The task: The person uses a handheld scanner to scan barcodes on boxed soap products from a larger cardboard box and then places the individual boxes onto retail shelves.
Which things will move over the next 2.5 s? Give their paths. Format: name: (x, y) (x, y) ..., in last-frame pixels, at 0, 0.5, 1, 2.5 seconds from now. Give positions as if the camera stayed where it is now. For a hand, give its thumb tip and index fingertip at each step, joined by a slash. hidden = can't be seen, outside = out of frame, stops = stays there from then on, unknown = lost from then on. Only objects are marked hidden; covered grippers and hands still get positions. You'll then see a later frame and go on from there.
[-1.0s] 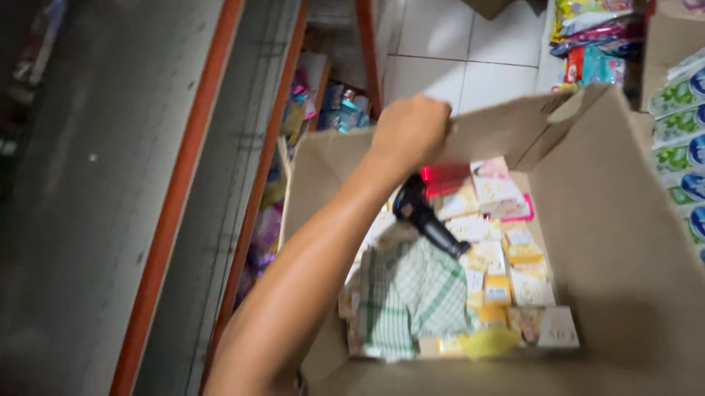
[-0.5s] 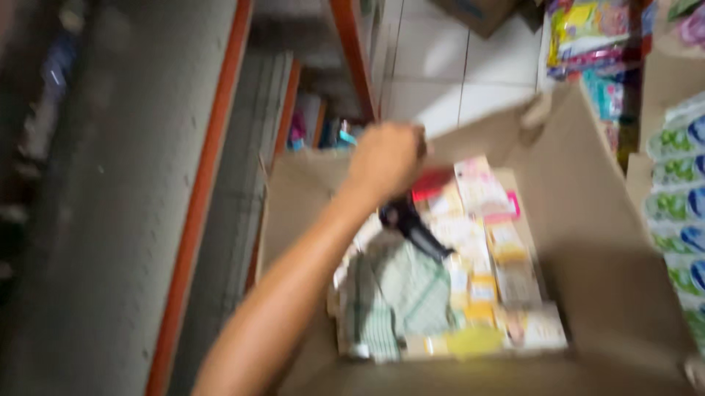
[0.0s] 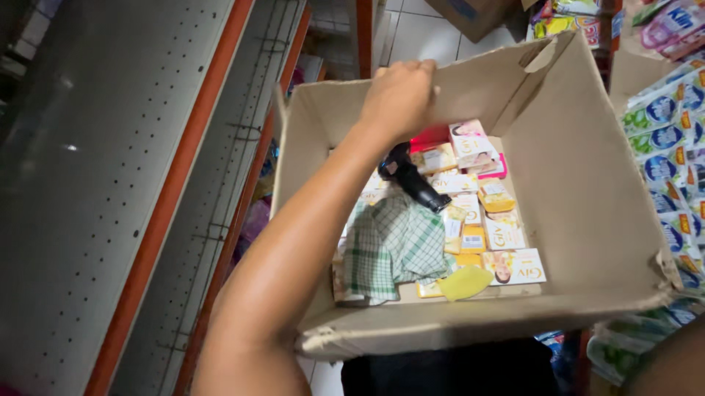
large open cardboard box: (452, 204) (461, 215) stops
green and white checked cloth: (394, 244) (394, 244) (388, 230) (393, 135)
left hand: (434, 92)/(429, 78) (407, 177)/(401, 172) (397, 273)/(399, 260) (374, 130)/(389, 116)
right hand: (554, 207)/(555, 196) (407, 168)/(412, 156) (403, 209)/(390, 191) (436, 73)/(438, 42)

